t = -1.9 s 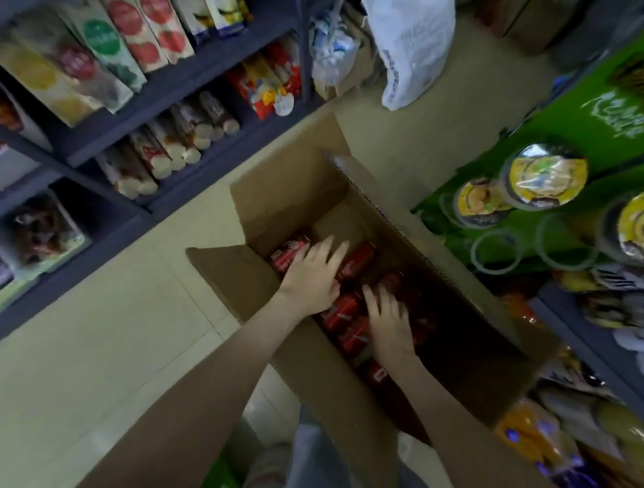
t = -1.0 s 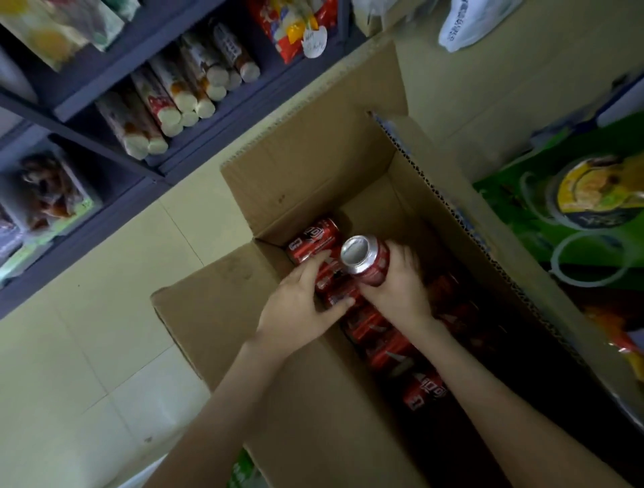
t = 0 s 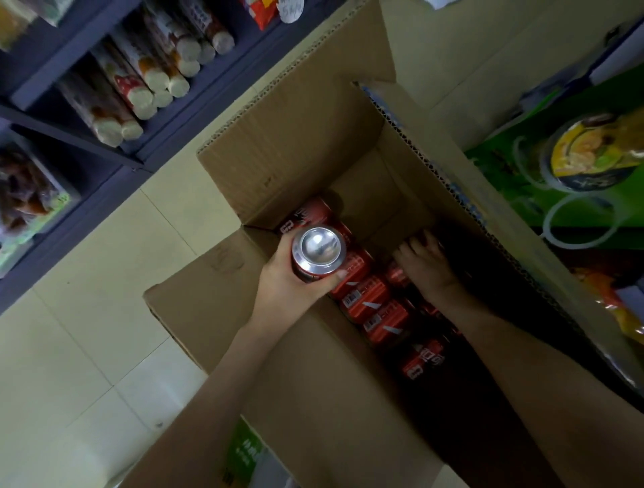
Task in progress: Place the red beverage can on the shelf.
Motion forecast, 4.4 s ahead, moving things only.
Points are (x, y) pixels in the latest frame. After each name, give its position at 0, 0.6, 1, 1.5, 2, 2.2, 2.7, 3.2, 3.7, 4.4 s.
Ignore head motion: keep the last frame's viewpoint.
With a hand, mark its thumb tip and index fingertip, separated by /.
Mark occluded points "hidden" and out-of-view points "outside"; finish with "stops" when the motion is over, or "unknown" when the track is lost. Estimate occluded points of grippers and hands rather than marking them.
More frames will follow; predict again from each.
red cola can: (319, 256) outside hidden hidden hidden hidden hidden hidden hidden hidden
red cola can: (408, 270) outside hidden hidden hidden hidden hidden hidden hidden hidden
left hand: (345, 273)/(314, 227) outside unknown
right hand: (427, 287)/(409, 265) outside unknown

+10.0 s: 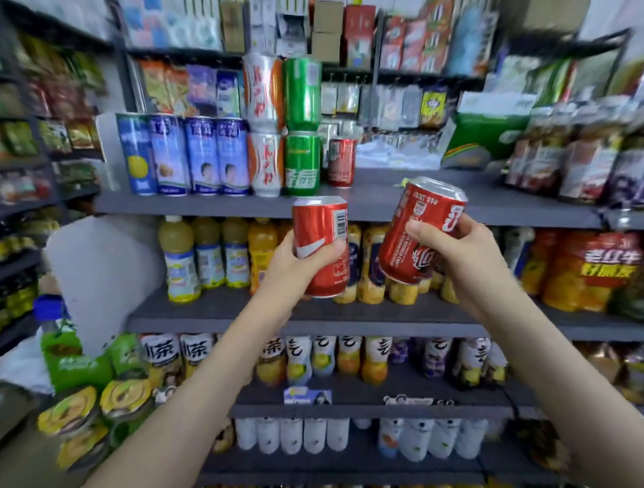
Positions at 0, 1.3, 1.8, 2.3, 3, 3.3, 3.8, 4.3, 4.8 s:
red cola can: (321, 247) (300, 171) (346, 173) (354, 169) (344, 167) stops
red cola can: (421, 230) (343, 162) hidden hidden hidden hidden hidden hidden hidden
left hand: (349, 246)/(330, 227) (319, 172)/(297, 154) (362, 172)/(335, 153) (333, 174)/(324, 141) (320, 183)/(316, 146) (306, 200)/(297, 169) (102, 484)/(93, 443) outside outside
right hand: (405, 230)/(412, 212) (336, 174)/(344, 165) (344, 168)/(340, 153) (345, 161)/(350, 154) (330, 178)/(341, 161) (326, 196)/(341, 163) (121, 466)/(119, 421) outside outside

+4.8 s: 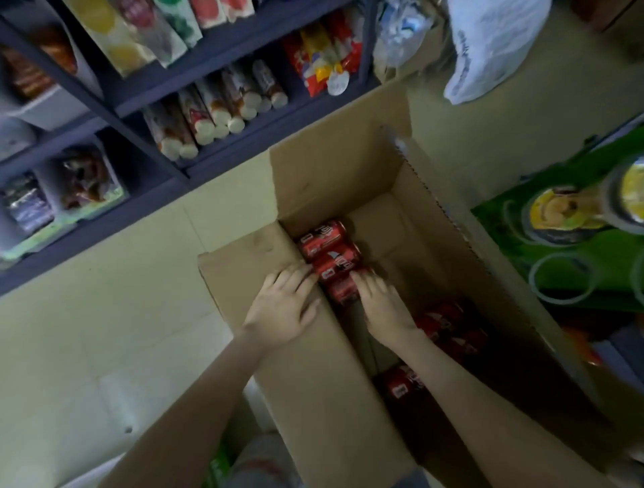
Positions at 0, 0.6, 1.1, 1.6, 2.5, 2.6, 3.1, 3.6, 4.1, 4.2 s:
red cola can: (345, 288) (350, 284) (305, 263) (287, 258) hidden hidden hidden hidden hidden hidden
left hand: (317, 301)/(309, 282) (322, 296)/(314, 265) (327, 283)/(307, 259) (309, 273)/(295, 252) unknown
right hand: (369, 305)/(355, 262) (346, 302)/(351, 266) (328, 247)/(324, 229) (342, 280)/(332, 247) unknown

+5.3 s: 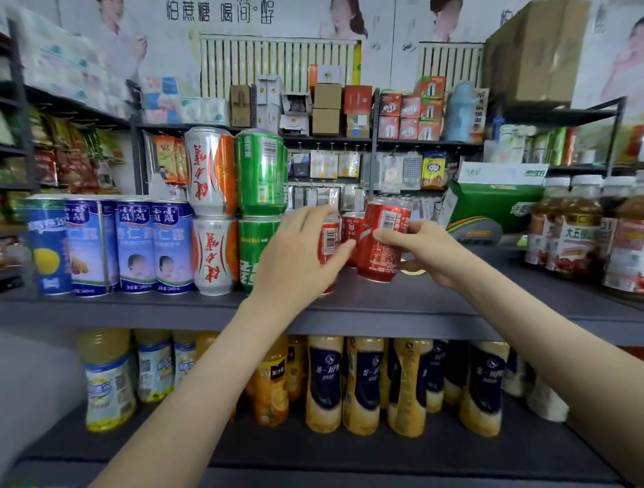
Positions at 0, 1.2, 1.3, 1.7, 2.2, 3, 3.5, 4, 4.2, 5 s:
red cola can: (382, 239) (357, 242) stops
left hand: (353, 241)/(331, 204) (331, 264)/(322, 220) (329, 280)/(319, 234) outside/(157, 484) unknown
right hand: (372, 235)/(374, 231) (351, 269)/(381, 236) (358, 277)/(386, 242) outside/(222, 487) outside outside outside unknown

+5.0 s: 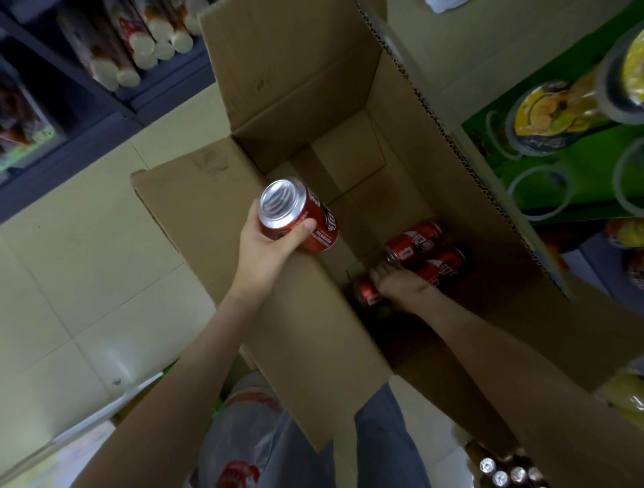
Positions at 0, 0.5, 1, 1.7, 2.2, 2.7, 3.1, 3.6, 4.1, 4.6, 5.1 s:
red cola can: (298, 215) (637, 247) hidden hidden hidden hidden hidden hidden hidden hidden hidden
red cola can: (374, 289) outside hidden hidden hidden hidden hidden hidden hidden hidden hidden
left hand: (312, 225)/(289, 194) (630, 214)/(566, 124) unknown
right hand: (389, 299)/(374, 268) (597, 331)/outside unknown

